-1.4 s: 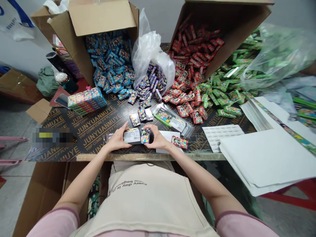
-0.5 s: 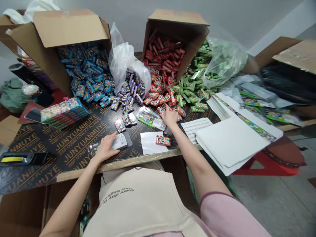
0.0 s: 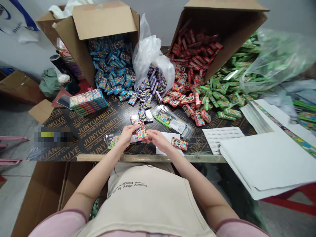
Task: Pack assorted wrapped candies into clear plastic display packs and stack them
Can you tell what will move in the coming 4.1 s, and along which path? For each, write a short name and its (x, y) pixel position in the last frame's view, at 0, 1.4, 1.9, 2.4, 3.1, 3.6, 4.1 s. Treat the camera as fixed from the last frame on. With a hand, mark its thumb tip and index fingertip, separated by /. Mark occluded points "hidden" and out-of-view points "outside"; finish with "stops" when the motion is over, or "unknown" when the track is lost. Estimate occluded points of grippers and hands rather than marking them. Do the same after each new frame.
clear display pack with printed card: (123, 140) (131, 138) (132, 138) (128, 140) stops
green wrapped candies: hidden hidden (204, 100) (144, 131) (144, 139) (155, 129) (149, 138)
left hand: (140, 124)/(141, 128) (135, 144)/(134, 126) (138, 143)/(137, 128) (142, 130)/(140, 131) (145, 138)/(144, 137) (139, 143)/(136, 128) (134, 149)/(135, 128)
right hand: (148, 130)/(144, 131) (179, 115)/(186, 106) (207, 107)/(206, 100) (151, 133)/(147, 127) (141, 149)/(136, 127) (152, 136)/(153, 122) (146, 145)/(145, 128)

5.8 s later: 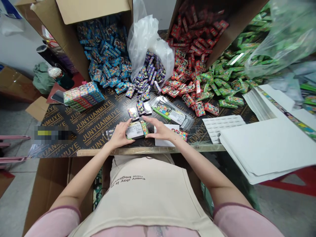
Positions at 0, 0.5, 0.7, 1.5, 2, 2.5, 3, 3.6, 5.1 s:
clear display pack with printed card: (127, 132) (140, 128) (142, 130) (143, 131) (144, 132) (145, 133) (144, 135) (130, 126) (130, 126)
small white paper sheet: (166, 136) (166, 136) (166, 136) (166, 136) (166, 136) (166, 136) (166, 136) (167, 139) (167, 127)
right hand: (145, 137)/(143, 118) (144, 106)/(145, 109) (146, 112)/(150, 108) (150, 113)/(150, 112) (149, 114)/(149, 115) (150, 117)/(151, 118) (151, 126)/(148, 121) (170, 129)/(170, 130) (175, 124)/(175, 126)

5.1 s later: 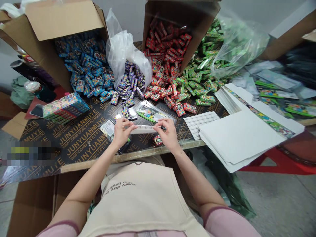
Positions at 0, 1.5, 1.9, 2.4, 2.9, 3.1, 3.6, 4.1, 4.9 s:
clear display pack with printed card: (113, 134) (113, 134) (113, 134) (113, 134) (114, 135) (117, 133) (114, 138) (113, 140) (106, 143)
small white paper sheet: (145, 130) (136, 136) (139, 125) (150, 139) (134, 143) stops
red wrapped candy: (159, 140) (159, 140) (158, 134) (158, 130) (152, 132) stops
left hand: (137, 125)/(135, 126) (134, 129)/(131, 130) (136, 121)/(134, 123) (148, 128)/(147, 126) (109, 125)/(107, 123) (115, 118)/(116, 118) (124, 119)/(123, 120) (124, 127)/(127, 125) (121, 127)/(124, 124)
right hand: (154, 126)/(155, 128) (154, 131)/(151, 119) (164, 137)/(164, 122) (158, 132)/(164, 118) (154, 120)/(166, 106) (135, 115)/(145, 98) (127, 116)/(136, 101) (133, 126)/(136, 114) (119, 121)/(131, 100)

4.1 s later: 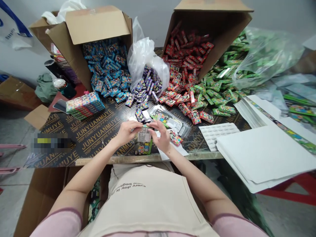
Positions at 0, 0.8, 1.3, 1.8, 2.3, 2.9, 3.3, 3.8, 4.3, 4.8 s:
clear display pack with printed card: (144, 141) (137, 143) (139, 144) (133, 116) (138, 140) (137, 142) (138, 141) (137, 142) (136, 142) (104, 127)
left hand: (142, 129)/(145, 128) (139, 129)/(142, 126) (143, 128)/(142, 127) (120, 118)/(117, 114) (134, 127)/(134, 121) (140, 133)/(142, 131) (140, 133)/(141, 132) (139, 134)/(138, 132) (140, 135)/(135, 129) (110, 131)/(111, 123)
right hand: (151, 129)/(158, 118) (139, 122)/(151, 103) (141, 123)/(153, 104) (163, 116)/(166, 110) (142, 132)/(144, 113) (145, 133)/(142, 127) (149, 120)/(150, 120) (136, 129)/(138, 131) (139, 128)/(144, 120) (146, 126)/(146, 124)

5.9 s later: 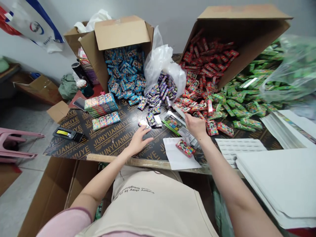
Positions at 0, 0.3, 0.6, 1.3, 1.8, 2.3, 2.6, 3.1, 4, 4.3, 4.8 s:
clear display pack with printed card: (181, 115) (149, 130) (153, 142) (151, 145) (154, 135) (157, 142) (156, 143) (156, 145) (154, 147) (134, 137) (127, 143)
purple wrapped candies: hidden hidden hidden hidden hidden hidden hidden hidden (146, 125) (150, 123) (140, 134)
left hand: (153, 138)/(151, 128) (153, 129)/(155, 120) (156, 146)/(162, 137) (152, 137)/(152, 141) (149, 133)/(148, 134) (151, 127)/(154, 128) (152, 132)/(153, 128) (154, 135)/(152, 134) (155, 140)/(155, 135) (126, 130)/(125, 129) (133, 134)/(132, 129)
right hand: (183, 118)/(182, 118) (152, 136)/(148, 130) (158, 131)/(160, 127) (155, 134)/(155, 126) (155, 147)/(153, 140) (170, 124)/(162, 127) (162, 130)/(162, 129) (161, 136)/(159, 134) (160, 141)/(152, 136) (149, 126)/(146, 112) (148, 136)/(137, 125)

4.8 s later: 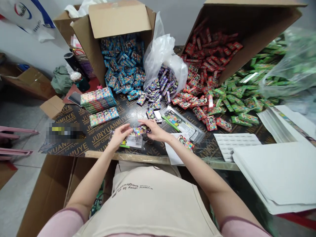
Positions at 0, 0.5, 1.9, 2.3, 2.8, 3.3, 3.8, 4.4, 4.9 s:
clear display pack with printed card: (128, 141) (128, 141) (127, 140) (131, 139) (133, 138) (134, 138) (136, 135) (125, 128) (124, 129)
purple wrapped candies: (140, 130) (150, 133) (152, 141) (152, 140) (151, 138) hidden hidden hidden hidden
left hand: (133, 130)/(131, 126) (150, 134)/(153, 135) (135, 150)/(142, 132) (140, 148)/(143, 126) (142, 147)/(142, 124) (144, 145)/(146, 126) (143, 143)/(142, 123) (136, 132)/(141, 119) (136, 135)/(140, 121)
right hand: (148, 133)/(137, 121) (151, 142)/(150, 121) (155, 148)/(151, 132) (153, 147)/(150, 131) (152, 147)/(153, 129) (151, 119)/(159, 107) (140, 105)/(142, 94) (141, 128)/(142, 129) (143, 127)/(143, 132)

